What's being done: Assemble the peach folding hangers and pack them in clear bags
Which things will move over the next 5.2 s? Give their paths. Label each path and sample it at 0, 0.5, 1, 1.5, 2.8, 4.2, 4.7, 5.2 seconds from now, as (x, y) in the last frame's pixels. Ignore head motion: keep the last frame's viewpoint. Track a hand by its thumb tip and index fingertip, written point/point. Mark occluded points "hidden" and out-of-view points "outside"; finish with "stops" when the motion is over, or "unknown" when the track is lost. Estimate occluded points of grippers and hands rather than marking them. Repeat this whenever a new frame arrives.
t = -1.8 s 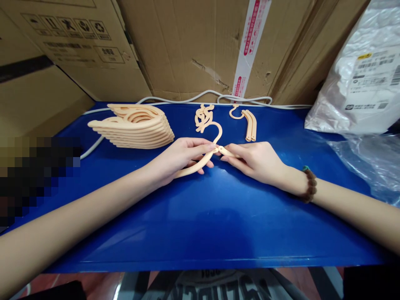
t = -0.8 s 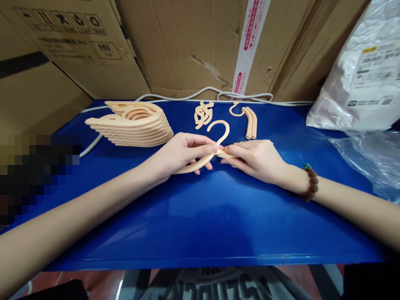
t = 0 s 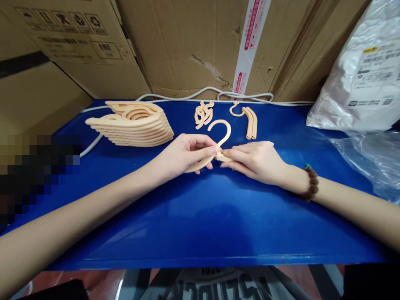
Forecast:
peach folding hanger: (219, 152) (219, 151) (218, 151) (219, 153) (225, 149) (239, 153) (241, 151) (246, 144)
left hand: (223, 150)/(219, 156) (225, 149)/(219, 155) (223, 148)/(220, 155) (222, 150)/(222, 157) (217, 157)/(211, 156) (221, 161)/(214, 158) (221, 162)/(222, 155) (211, 107)/(206, 105)
right hand: (223, 165)/(223, 157) (222, 164)/(227, 160) (223, 161)/(232, 162) (223, 162)/(229, 161) (227, 150)/(241, 146) (247, 141)/(239, 140) (243, 139)/(238, 139) (231, 165)/(234, 167)

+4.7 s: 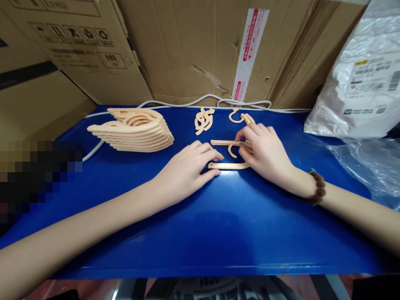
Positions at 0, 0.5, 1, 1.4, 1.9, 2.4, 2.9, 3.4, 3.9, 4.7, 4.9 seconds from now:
peach folding hanger: (239, 157) (244, 151) (258, 153) (257, 155) (258, 152) (257, 151) (259, 146) stops
small peach hanger clip: hidden hidden hidden hidden (203, 125) (219, 124) (214, 147) (206, 147) (205, 156) (212, 153) (216, 153)
left hand: (219, 168)/(220, 161) (210, 114)/(206, 112) (214, 118)/(206, 114) (213, 122)/(204, 115) (210, 119)/(205, 120) (224, 123)/(221, 126) (217, 146)/(211, 156) (213, 147)/(208, 146) (213, 153)/(214, 148) (218, 155)/(213, 160) (218, 157)/(211, 164)
right hand: (241, 145)/(237, 145) (229, 171)/(233, 173) (231, 180)/(234, 179) (234, 177)/(235, 175) (236, 175)/(238, 178) (238, 175)/(241, 178) (237, 168)/(243, 170) (235, 170)/(241, 174) (233, 173)/(231, 170) (234, 170)/(230, 164) (235, 167)/(230, 161)

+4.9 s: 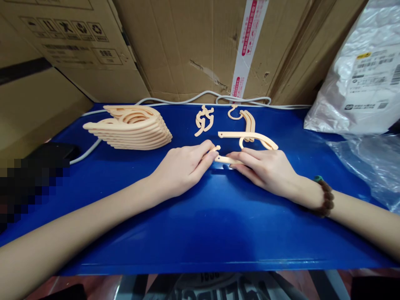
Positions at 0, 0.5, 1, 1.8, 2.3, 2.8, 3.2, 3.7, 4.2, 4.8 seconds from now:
small peach hanger clip: (215, 150) (215, 156) (213, 160) (214, 164) (210, 165) stops
left hand: (217, 154)/(210, 161) (214, 156)/(206, 167) (219, 165)/(206, 164) (217, 164)/(199, 165) (217, 167)/(201, 168) (217, 168)/(200, 168) (217, 171)/(200, 168) (217, 171)/(201, 168) (218, 173)/(203, 170) (218, 169)/(203, 170)

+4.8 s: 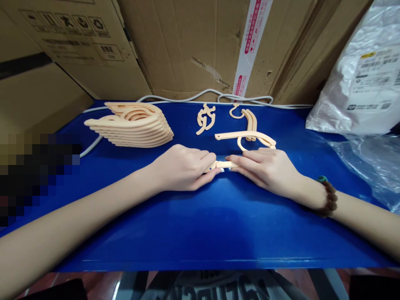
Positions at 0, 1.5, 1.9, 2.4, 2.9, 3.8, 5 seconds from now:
peach folding hanger: (259, 142) (245, 145) (242, 153) (248, 155) stops
small peach hanger clip: (211, 166) (207, 157) (208, 162) (213, 170) (216, 137) (226, 145) (227, 147)
left hand: (220, 168)/(205, 169) (216, 155)/(201, 158) (217, 160)/(203, 163) (215, 168)/(211, 169) (209, 154)/(215, 155) (210, 154)/(214, 151) (219, 165)/(215, 155)
right hand: (234, 168)/(230, 159) (248, 144)/(248, 144) (243, 147)/(238, 148) (247, 139)/(245, 144) (251, 136)/(248, 139) stops

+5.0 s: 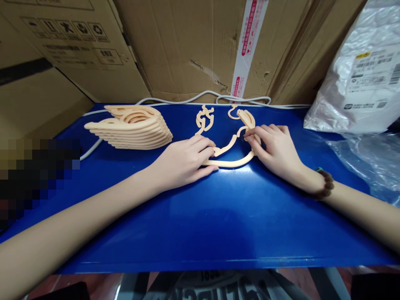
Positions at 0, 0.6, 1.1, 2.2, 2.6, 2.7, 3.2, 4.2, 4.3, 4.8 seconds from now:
peach folding hanger: (248, 155) (248, 154) (248, 155) (242, 162) (238, 168) (236, 171) (218, 182) (200, 164) stops
small peach hanger clip: (225, 148) (229, 158) (227, 160) (218, 153) (220, 154) (220, 154) (216, 154) (215, 147) stops
left hand: (218, 165)/(213, 155) (217, 162)/(214, 158) (217, 160)/(214, 157) (212, 156)/(215, 154) (214, 159)/(216, 155) (215, 160)/(217, 155) (214, 165)/(213, 158) (200, 148)/(213, 147) (201, 149)/(212, 147) (204, 149)/(207, 148)
right hand: (250, 138)/(246, 139) (249, 139)/(245, 139) (248, 140)/(245, 140) (240, 155)/(237, 150) (238, 173)/(235, 158) (240, 175)/(234, 162) (240, 176)/(223, 173) (237, 182)/(228, 174) (238, 184)/(228, 175) (221, 136)/(221, 130)

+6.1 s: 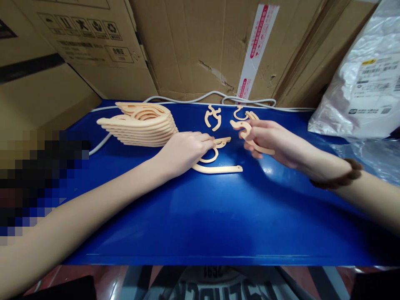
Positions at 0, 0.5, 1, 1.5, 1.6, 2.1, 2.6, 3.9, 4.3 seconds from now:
peach folding hanger: (206, 163) (217, 167) (225, 163) (228, 159) (228, 159) (229, 159) (231, 160) (231, 162) (232, 165)
small peach hanger clip: (221, 144) (224, 142) (225, 140) (226, 139) (226, 140) (228, 140) (228, 140) (229, 143) (231, 146)
small peach hanger clip: (249, 137) (243, 150) (243, 155) (248, 156) (248, 156) (251, 157) (249, 158) (249, 163) (252, 167)
left hand: (207, 146)/(211, 147) (230, 177)/(228, 164) (230, 168)/(224, 166) (230, 163)/(225, 163) (231, 163)/(224, 164) (229, 165)/(230, 162) (230, 166)/(228, 165) (230, 167)/(226, 168) (230, 170)/(227, 171)
right hand: (241, 135)/(234, 134) (245, 154)/(246, 163) (244, 157)/(253, 166) (249, 156)/(255, 167) (248, 156)/(254, 168) (242, 161)/(243, 166) (244, 162)/(244, 160) (245, 164)/(243, 156) (242, 169)/(255, 168)

